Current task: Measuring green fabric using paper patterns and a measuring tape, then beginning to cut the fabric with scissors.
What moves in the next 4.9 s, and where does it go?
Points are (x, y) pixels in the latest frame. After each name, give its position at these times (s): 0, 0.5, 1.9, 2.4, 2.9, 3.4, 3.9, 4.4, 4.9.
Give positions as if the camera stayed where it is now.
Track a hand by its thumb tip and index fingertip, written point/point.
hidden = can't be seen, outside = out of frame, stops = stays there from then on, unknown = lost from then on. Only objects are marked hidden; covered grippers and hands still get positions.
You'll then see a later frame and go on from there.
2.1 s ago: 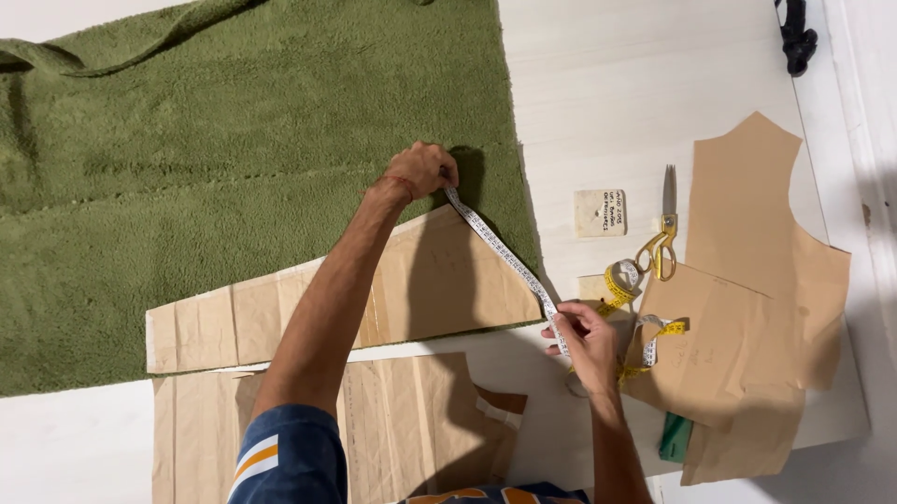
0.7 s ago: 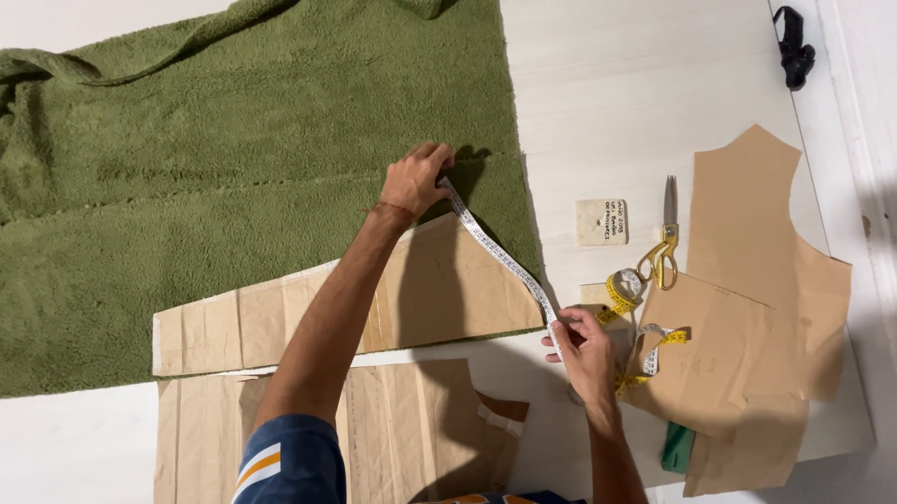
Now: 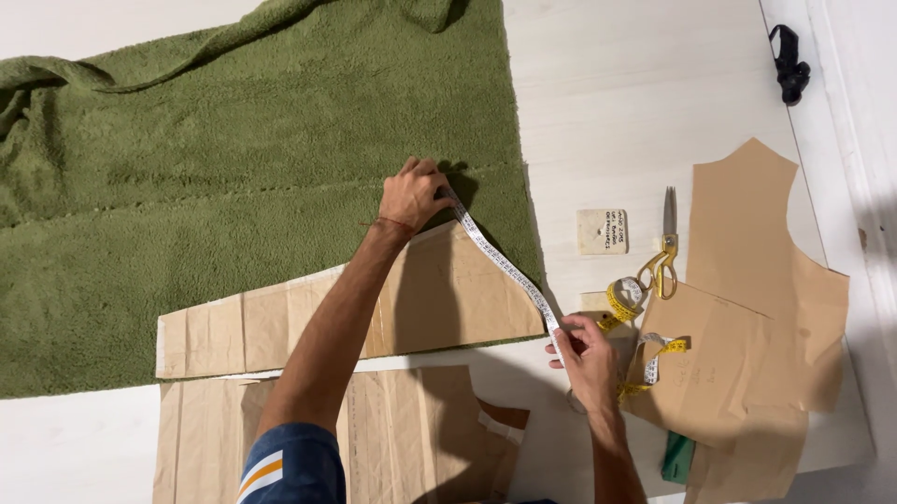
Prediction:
white and yellow measuring tape: (547, 312) (547, 312) (605, 342) (605, 342) (605, 342) (605, 342) (605, 342) (605, 342) (610, 364)
square wooden block with writing: (603, 231) (603, 231) (603, 231) (603, 231) (603, 231) (598, 232) (450, 290) (444, 296) (444, 296)
plain square wooden block with a hole: (597, 305) (597, 305) (597, 305) (597, 305) (597, 305) (597, 305) (597, 305) (600, 315) (603, 326)
left hand: (451, 206)/(441, 187) (450, 206)/(436, 184) (425, 191)/(430, 185) (440, 193)/(438, 193) (421, 196)/(436, 187) (398, 318)/(378, 289) (376, 335)/(345, 299) (375, 339)/(344, 302) (568, 337)/(581, 319)
right hand: (556, 335)/(561, 320) (552, 333)/(565, 315) (709, 299)/(716, 262) (703, 280)/(703, 252) (666, 270)/(671, 255) (592, 254)/(579, 210) (448, 327)/(426, 281) (560, 305)/(557, 292) (633, 343)/(632, 333)

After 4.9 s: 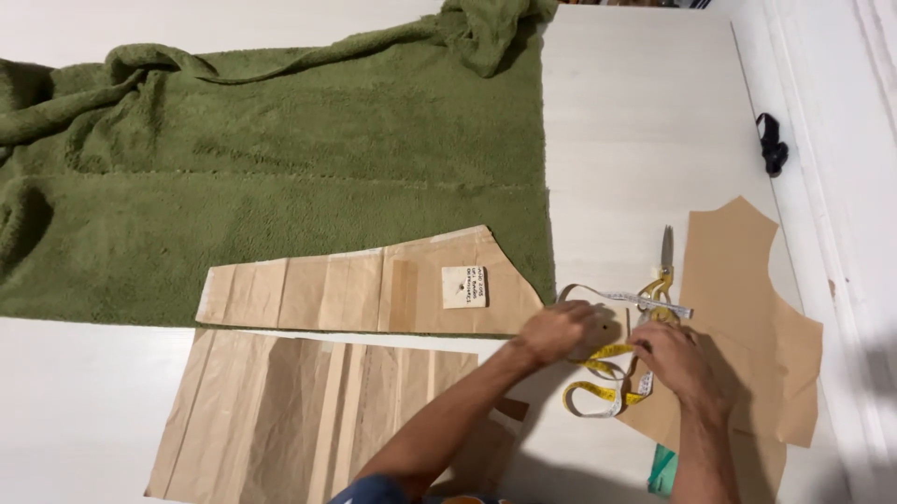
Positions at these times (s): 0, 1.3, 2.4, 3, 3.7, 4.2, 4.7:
white and yellow measuring tape: (611, 354) (621, 356) (621, 356) (646, 349) (660, 345) (719, 261) (719, 261)
plain square wooden block with a hole: (605, 328) (287, 297) (296, 294) stops
gold-handled scissors: (664, 280) (664, 280) (664, 280) (666, 271) (739, 214) (757, 374) (622, 356)
left hand: (573, 334)/(586, 319) (284, 331)/(289, 275) (534, 401)/(537, 368) (638, 359)/(640, 299) (643, 345)/(654, 319) (705, 344)/(715, 286) (339, 432)/(258, 412)
right hand: (632, 343)/(632, 335) (518, 333)/(520, 317) (641, 332)/(637, 317) (675, 284)/(677, 278) (769, 207)/(741, 209) (803, 378)/(771, 368) (649, 373)/(604, 370)

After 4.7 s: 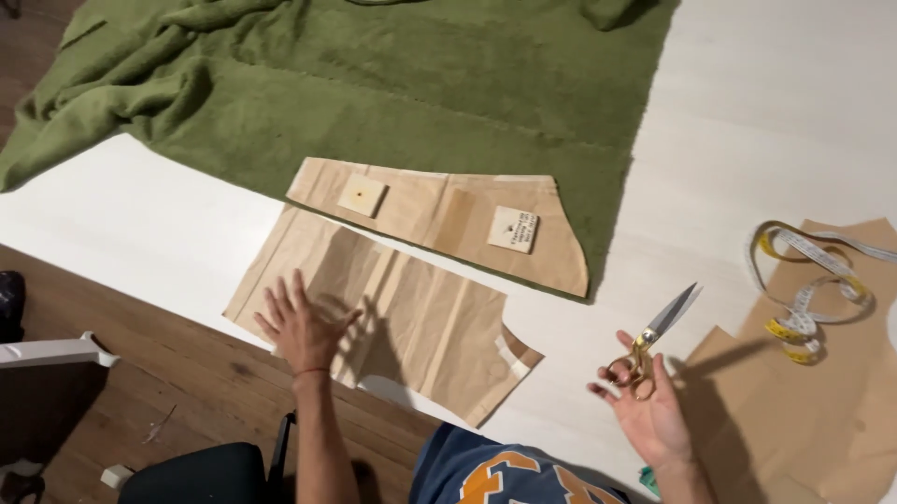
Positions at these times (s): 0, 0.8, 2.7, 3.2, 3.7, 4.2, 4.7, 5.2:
gold-handled scissors: (646, 340) (650, 329) hidden (591, 379) (576, 350) (585, 348) (582, 335) (583, 335)
creased brown paper bodice pattern with taped neckline: (381, 315) (431, 338) (825, 145) stops
left hand: (359, 312)/(300, 266) (412, 369)/(397, 340) (769, 108)/(743, 64) (580, 275)/(588, 254) (575, 298)/(584, 279) (581, 289)/(586, 276) (576, 281)/(580, 267) (583, 288)/(588, 279)

